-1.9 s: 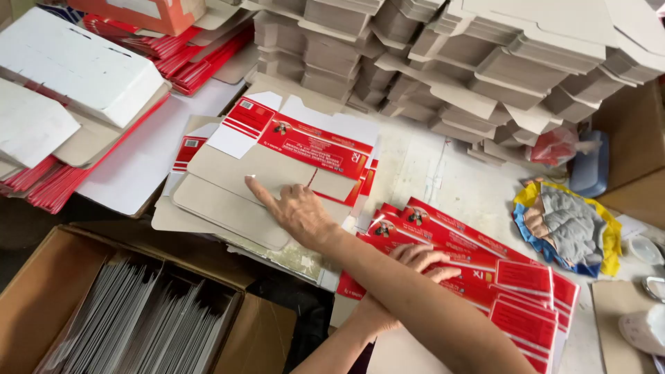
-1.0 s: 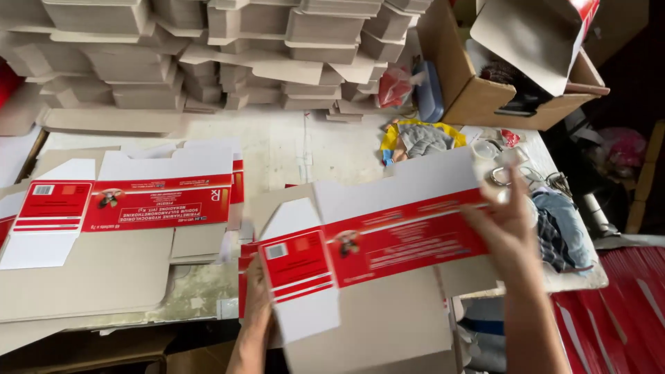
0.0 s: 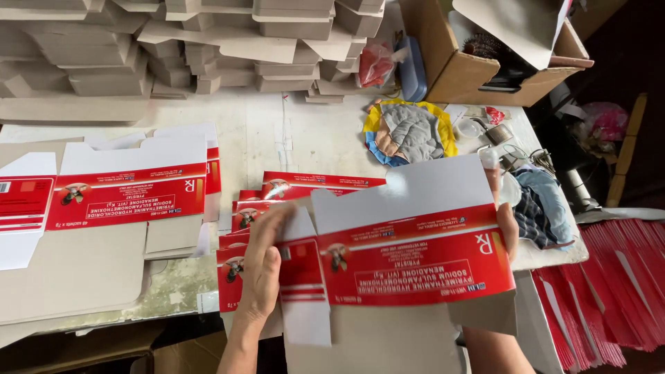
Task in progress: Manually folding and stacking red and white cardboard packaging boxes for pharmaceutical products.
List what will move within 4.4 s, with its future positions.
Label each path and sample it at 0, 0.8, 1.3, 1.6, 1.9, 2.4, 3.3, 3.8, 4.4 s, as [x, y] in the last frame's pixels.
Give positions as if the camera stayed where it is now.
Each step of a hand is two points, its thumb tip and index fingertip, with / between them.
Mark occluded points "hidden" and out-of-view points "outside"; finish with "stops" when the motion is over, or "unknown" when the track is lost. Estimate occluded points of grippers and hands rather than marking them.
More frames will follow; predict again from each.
red and white medicine carton: [395, 286] [331, 299] [325, 295] [328, 286] [336, 285] [340, 283] [345, 280] [345, 281] [347, 298]
left hand: [273, 249]/[287, 210] [185, 256]/[232, 221] [262, 267]/[210, 224] [264, 251]/[230, 194] [320, 284]/[268, 232] [323, 282]/[279, 232] [323, 284]/[279, 232] [334, 275]/[282, 255] [333, 270]/[352, 227]
right hand: [508, 208]/[478, 163] [391, 240]/[439, 179] [382, 253]/[430, 200] [376, 247]/[415, 199] [378, 249]/[421, 202] [505, 205]/[497, 183] [459, 225]/[436, 208] [312, 237]/[277, 212] [426, 249]/[488, 212]

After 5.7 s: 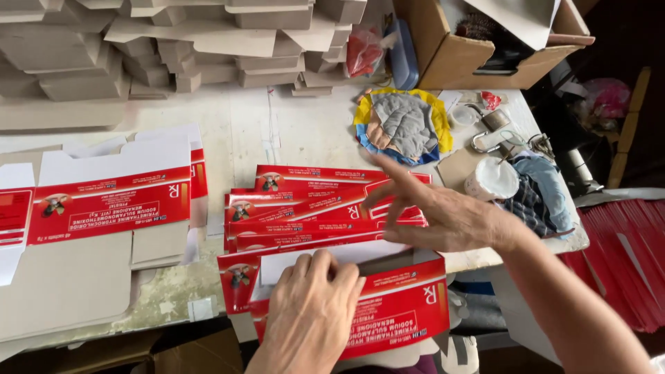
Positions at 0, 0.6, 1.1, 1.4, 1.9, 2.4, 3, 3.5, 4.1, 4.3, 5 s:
red and white medicine carton: [369, 317] [320, 284] [318, 287] [318, 287] [318, 287] hidden hidden hidden hidden hidden hidden
red and white medicine carton: [83, 231] [83, 231] [78, 229] [90, 215] [84, 212] [369, 223] [328, 294] [340, 297] [323, 289] [321, 285] [336, 280]
left hand: [361, 281]/[345, 282] [279, 242]/[291, 193] [304, 235]/[293, 211] [296, 232]/[287, 201] [292, 231]/[287, 202] [241, 225]/[215, 192] [220, 258]/[236, 204] [255, 255]/[284, 221] [247, 249]/[230, 203] [252, 244]/[239, 204] [322, 281]/[261, 229]
right hand: [389, 254]/[367, 167] [370, 216]/[340, 177] [172, 195]/[175, 122] [187, 167]/[193, 105] [173, 157]/[129, 95] [509, 161]/[512, 149] [401, 246]/[429, 170] [409, 235]/[453, 186] [374, 246]/[412, 197] [374, 241]/[420, 190] [503, 191]/[493, 171]

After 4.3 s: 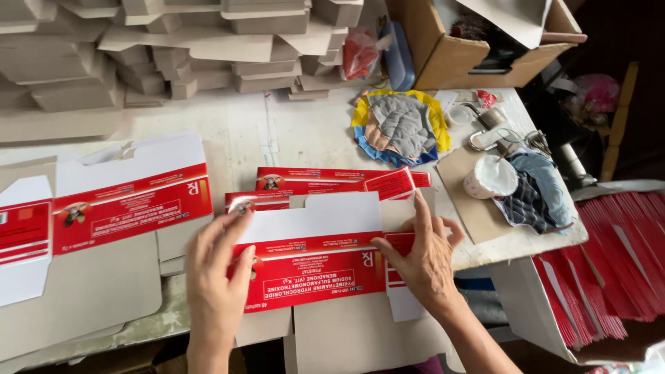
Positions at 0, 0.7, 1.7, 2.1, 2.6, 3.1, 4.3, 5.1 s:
red and white medicine carton: [324, 288] [341, 281] [338, 279] [338, 285] [339, 301] [346, 319] [328, 296] [325, 290]
red and white medicine carton: [96, 237] [96, 237] [96, 237] [96, 237] [96, 237] [96, 237] [96, 237] [117, 224]
left hand: [254, 250]/[241, 210] [324, 284]/[263, 234] [322, 284]/[268, 249] [327, 281]/[274, 263] [332, 297]/[324, 266] [324, 255]/[331, 227] [291, 256]/[286, 247] [294, 243]/[289, 217]
right hand: [375, 243]/[418, 191] [499, 189]/[489, 170] [447, 216]/[439, 211] [302, 245]/[261, 220] [398, 250]/[452, 205] [392, 314]/[398, 235] [387, 238]/[410, 191] [183, 168]/[190, 95]

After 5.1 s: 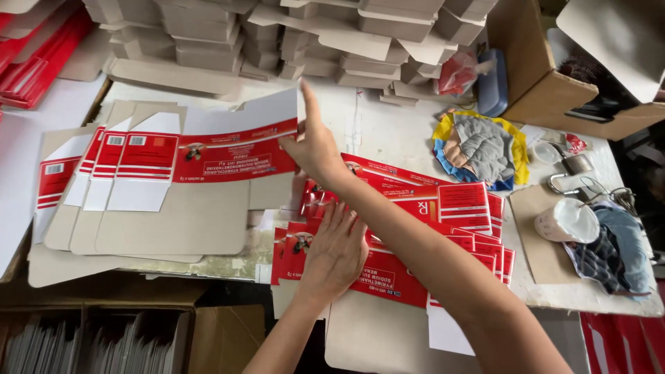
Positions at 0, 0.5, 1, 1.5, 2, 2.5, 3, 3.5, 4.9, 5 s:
red and white medicine carton: [208, 177] [500, 281] [417, 291] [373, 289] [384, 282] [360, 280] [386, 277] [388, 284] [408, 325] [419, 330]
left hand: [360, 235]/[362, 211] [317, 214]/[317, 193] [320, 223]/[329, 192] [293, 237]/[305, 207] [350, 275]/[329, 227] [339, 281]/[313, 221] [358, 278]/[331, 220] [366, 278]/[331, 227] [423, 250]/[415, 243] [442, 304]/[410, 284]
right hand: [282, 142]/[307, 80] outside [529, 268]/[550, 188] [445, 257]/[504, 224] [445, 258]/[512, 220] [595, 250]/[573, 222] [536, 253]/[526, 229] [537, 264]/[533, 257] [466, 309]/[509, 238] [467, 323]/[487, 233]

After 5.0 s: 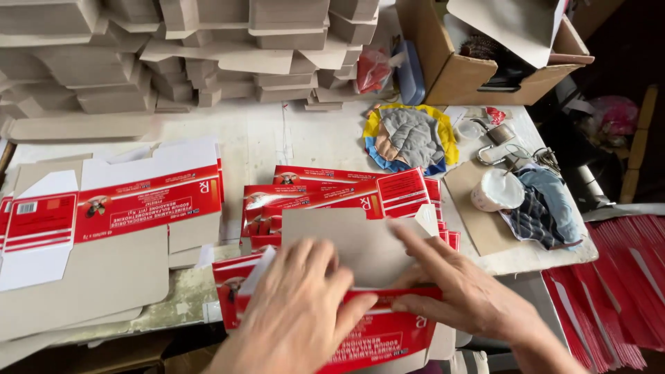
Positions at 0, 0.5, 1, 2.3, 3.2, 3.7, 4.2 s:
red and white medicine carton: [359, 327] [395, 330] [334, 301] hidden [226, 287] hidden hidden
red and white medicine carton: [112, 229] [112, 229] [112, 229] [426, 250] [372, 269] [336, 286] [318, 284]
left hand: [367, 298]/[337, 286] [400, 296]/[379, 291] [295, 265]/[296, 256] [260, 226]/[253, 193] [247, 245]/[273, 226] [264, 253]/[243, 210] [309, 285]/[261, 238]
right hand: [401, 309]/[398, 219] [362, 261]/[319, 190] [383, 236]/[396, 192] [554, 208]/[607, 134] [403, 239]/[433, 181] [380, 249]/[419, 194] [416, 228]/[451, 174]

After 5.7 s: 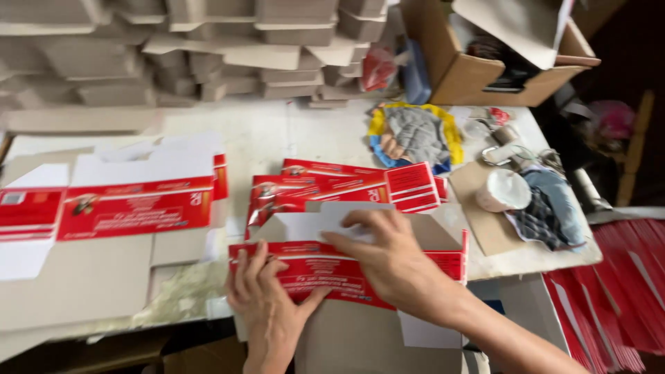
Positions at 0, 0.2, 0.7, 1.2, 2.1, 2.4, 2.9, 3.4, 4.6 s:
red and white medicine carton: [351, 291] [342, 293] [346, 322] [356, 328] [354, 335] [340, 306] [328, 301] [328, 301] hidden
red and white medicine carton: [99, 231] [99, 231] [99, 231] [99, 231] [99, 231] [99, 231] [119, 231] [140, 220] [327, 314]
left hand: [323, 289]/[276, 262] [324, 288]/[277, 266] [351, 312]/[360, 273] [342, 268]/[337, 254] [325, 289]/[318, 294] [297, 261]/[305, 224] [306, 249]/[311, 227] [303, 248]/[312, 222] [190, 271]/[242, 251]
right hand: [367, 255]/[328, 237] [304, 246]/[268, 222] [418, 270]/[493, 246] [390, 326]/[385, 226] [420, 265]/[424, 194] [389, 245]/[369, 211] [186, 207]/[196, 137] [197, 165]/[220, 98] [387, 270]/[434, 206]

